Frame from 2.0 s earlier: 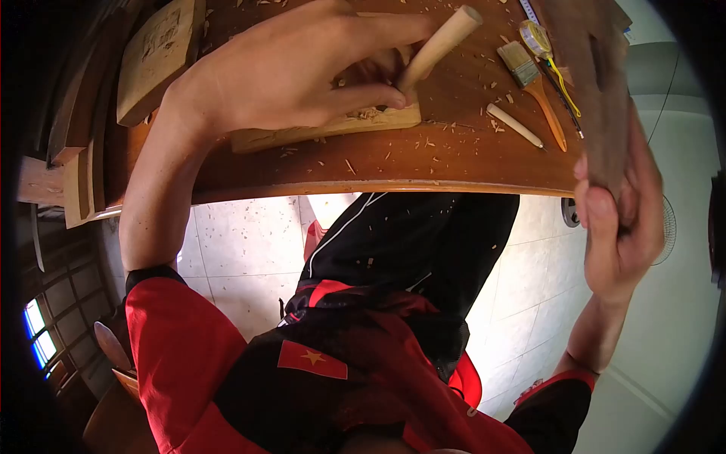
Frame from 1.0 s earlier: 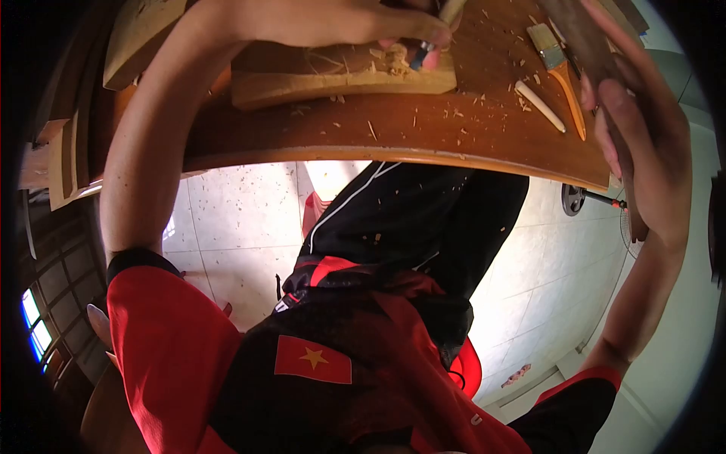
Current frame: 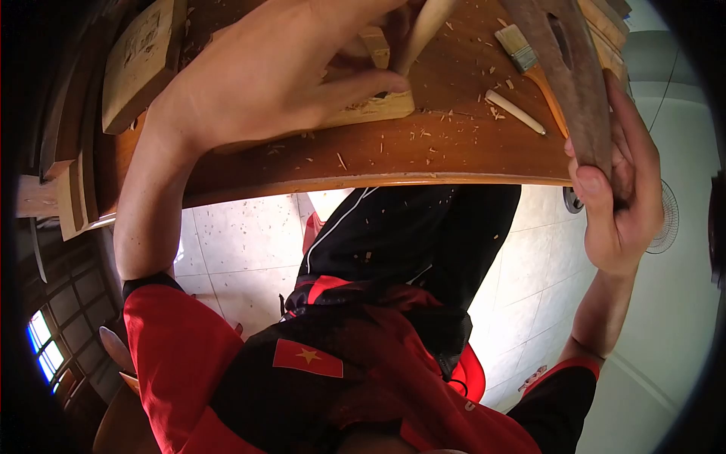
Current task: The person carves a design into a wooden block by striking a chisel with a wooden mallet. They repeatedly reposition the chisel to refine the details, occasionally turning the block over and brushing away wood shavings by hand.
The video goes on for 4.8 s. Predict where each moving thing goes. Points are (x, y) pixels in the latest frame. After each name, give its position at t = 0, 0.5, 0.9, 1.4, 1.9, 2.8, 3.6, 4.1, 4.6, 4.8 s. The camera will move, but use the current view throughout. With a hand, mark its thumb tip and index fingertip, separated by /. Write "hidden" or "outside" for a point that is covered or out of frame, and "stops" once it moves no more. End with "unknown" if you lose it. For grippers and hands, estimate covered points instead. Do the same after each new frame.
chisel with pale wooden handle: (424, 30) (415, 42) (422, 23) (398, 6) (372, 10) (364, 23) outside (362, 1) outside (358, 9)
long dark wooden mallet stick: (579, 85) (558, 96) (571, 68) (573, 37) (550, 58) (411, 53) (439, 49) (433, 69) (434, 67) (433, 74)
left hand: (368, 80)/(407, 12) (370, 91)/(383, 46) (380, 75)/(401, 8) (388, 65)/(377, 19) (388, 40)/(378, 18) (352, 21)/(346, 21) (376, 15)/outside stops
right hand: (593, 169)/(611, 94) (585, 188)/(609, 96) (606, 148)/(604, 67) (588, 89)/(562, 22) (553, 67)/(543, 6) (393, 99)/(417, 84) (382, 95)/(433, 87) (382, 92)/(409, 84) (385, 89)/(413, 83) (386, 87)/(408, 80)

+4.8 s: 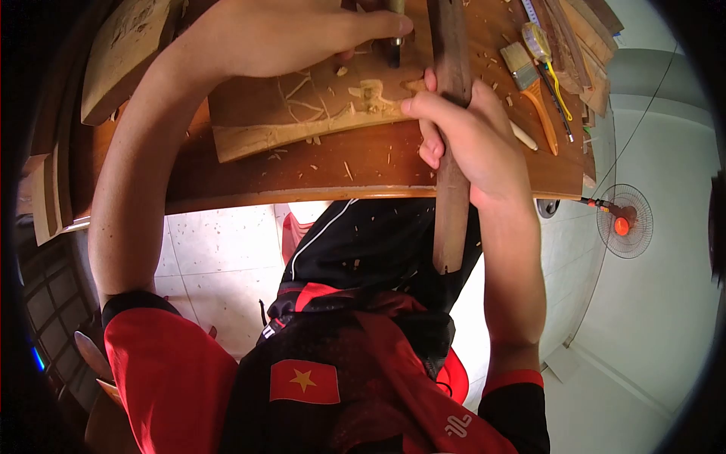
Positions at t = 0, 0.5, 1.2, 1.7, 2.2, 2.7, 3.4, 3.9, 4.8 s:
carved wooden block: (315, 93) (315, 93) (315, 93) (315, 93) (315, 93) (315, 93) (315, 93) (315, 93) outside
chisel with pale wooden handle: (396, 14) (445, 34) (459, 32) (416, 24) (407, 6) (418, 17) (420, 11) (511, 71) (571, 35)
long dark wooden mallet stick: (453, 91) (542, 112) (608, 109) (596, 92) (463, 78) (460, 87) (522, 70) (547, 54) (581, 60)
left hand: (416, 24)/(405, 5) (442, 62)/(444, 29) (427, 81)/(444, 21) (434, 60)/(413, 23) (424, 26)/(408, 0) (440, 34)/(429, 9) (411, 47)/(409, 32) (440, 108)/(444, 72) (448, 63)/outside
right hand: (406, 98)/(425, 93) (510, 122)/(514, 116) (586, 152)/(602, 96) (588, 106)/(570, 75) (409, 101)/(436, 76) (417, 104)/(425, 83) (500, 75)/(495, 65) (492, 56)/(487, 55) (587, 24)/(576, 41)

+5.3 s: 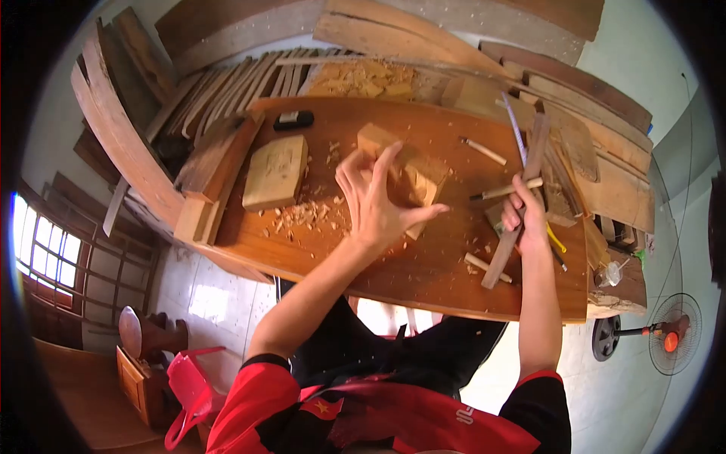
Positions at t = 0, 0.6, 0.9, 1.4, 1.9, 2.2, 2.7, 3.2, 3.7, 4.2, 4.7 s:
carved wooden block: (403, 182) (405, 198) (404, 196) (400, 186) stops
chisel with pale wooden handle: (508, 190) (499, 187) (524, 142) (448, 131) (435, 144) (433, 140) (427, 139) (430, 134) (431, 131) (434, 128) (428, 137)
long dark wooden mallet stick: (523, 199) (518, 207) (541, 169) (483, 145) (465, 150) (462, 148) (464, 148) (476, 146) (502, 140) (555, 129) (546, 140)
left hand: (437, 207)/(396, 143) (418, 202)/(395, 156) (403, 185)/(413, 152) (427, 164)/(435, 147) (431, 162)/(441, 145) (426, 156)/(439, 142) (424, 149)/(434, 138) (426, 145)/(434, 135) (424, 148)/(434, 138) (424, 149)/(429, 146) (423, 146)/(426, 143)
right hand: (515, 176)/(517, 187) (514, 180)/(512, 187) (539, 118)/(530, 125) (445, 119)/(452, 119) (427, 113)/(442, 115) (423, 111)/(440, 113) (425, 106)/(438, 101) (460, 83)/(451, 89) (485, 115)/(485, 99) (543, 135)/(532, 55) (518, 123)/(497, 56)

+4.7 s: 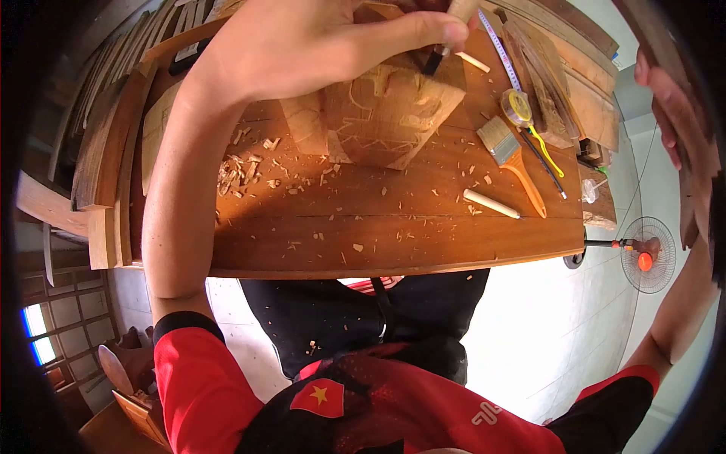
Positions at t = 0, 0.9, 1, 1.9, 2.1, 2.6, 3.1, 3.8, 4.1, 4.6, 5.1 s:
chisel with pale wooden handle: (458, 16) (436, 50) (435, 51) (436, 51) (443, 42) (460, 11) (510, 28) (499, 12) (482, 12) (476, 16) (471, 19)
long dark wooden mallet stick: (678, 96) (690, 123) (688, 121) (673, 125) (670, 110) (630, 97) (621, 82) (634, 81) (621, 83) (618, 95) (679, 128)
left hand: (450, 31)/(447, 28) (456, 36)/(450, 33) (456, 27)/(452, 29) (467, 48)/(467, 31) (448, 40)/(447, 31) (451, 42)/(454, 30) outside/(480, 17) (455, 45)/(464, 32) (457, 42)/(466, 28) (477, 44)/(481, 24) (462, 40)/(442, 29)

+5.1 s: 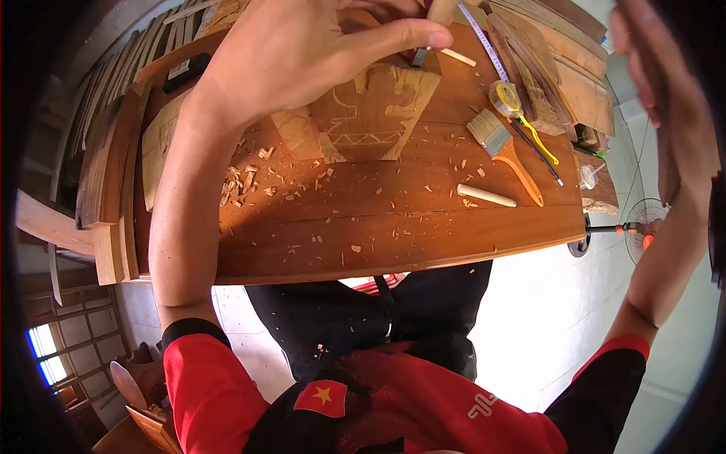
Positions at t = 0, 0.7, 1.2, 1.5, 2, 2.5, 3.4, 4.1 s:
chisel with pale wooden handle: (438, 16) (432, 25) (436, 24) (427, 36) (426, 37) (429, 39) (429, 33) (429, 32)
long dark wooden mallet stick: (660, 96) (676, 114) (686, 122) (685, 120) (672, 119) (657, 119) (597, 95) (565, 71)
left hand: (430, 37)/(413, 28) (435, 35)/(423, 27) (436, 41)/(419, 36) (431, 38)/(418, 34) (439, 44)/(434, 35) (451, 42)/(432, 39) (434, 47)/(422, 38) (401, 29)/(410, 27)
right hand: (605, 42)/(606, 6) (615, 53)/(609, 17) (611, 52)/(605, 17) (616, 52)/(608, 16) (620, 51)/(609, 18) (618, 45)/(605, 14) outside outside

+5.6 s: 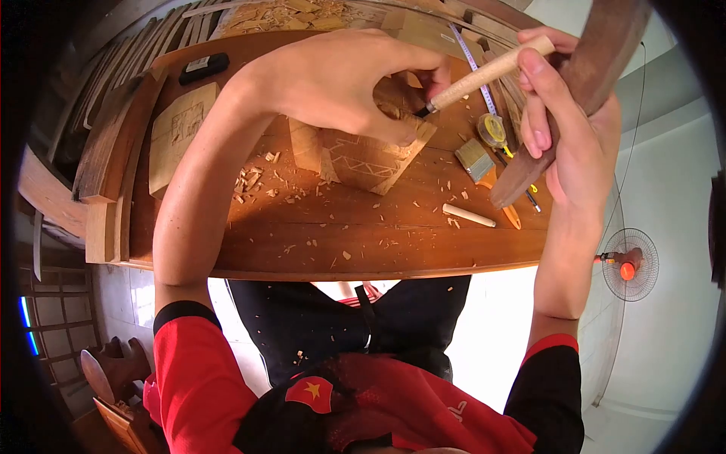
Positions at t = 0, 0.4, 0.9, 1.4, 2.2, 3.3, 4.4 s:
carved wooden block: (363, 145) (363, 137) (344, 166) (335, 195) (335, 204) stops
chisel with pale wooden handle: (485, 75) (628, 82) (540, 207) (454, 142) (426, 122) (418, 116) (414, 113)
long dark wooden mallet stick: (581, 96) (665, 173) (593, 232) (533, 134) (484, 94) (510, 100) (478, 115)
left hand: (406, 130)/(424, 97) (420, 135)/(431, 89) (421, 134)/(353, 79) (379, 117)/(349, 126) (388, 128)/(400, 122) (394, 138)/(396, 126) (393, 135)/(391, 131)
right hand: (530, 54)/(523, 34) (683, 134)/(678, 113) (578, 214)/(578, 199) (478, 140)/(482, 135) (439, 111)/(443, 101) (486, 80)/(472, 75) (470, 120)/(474, 121)

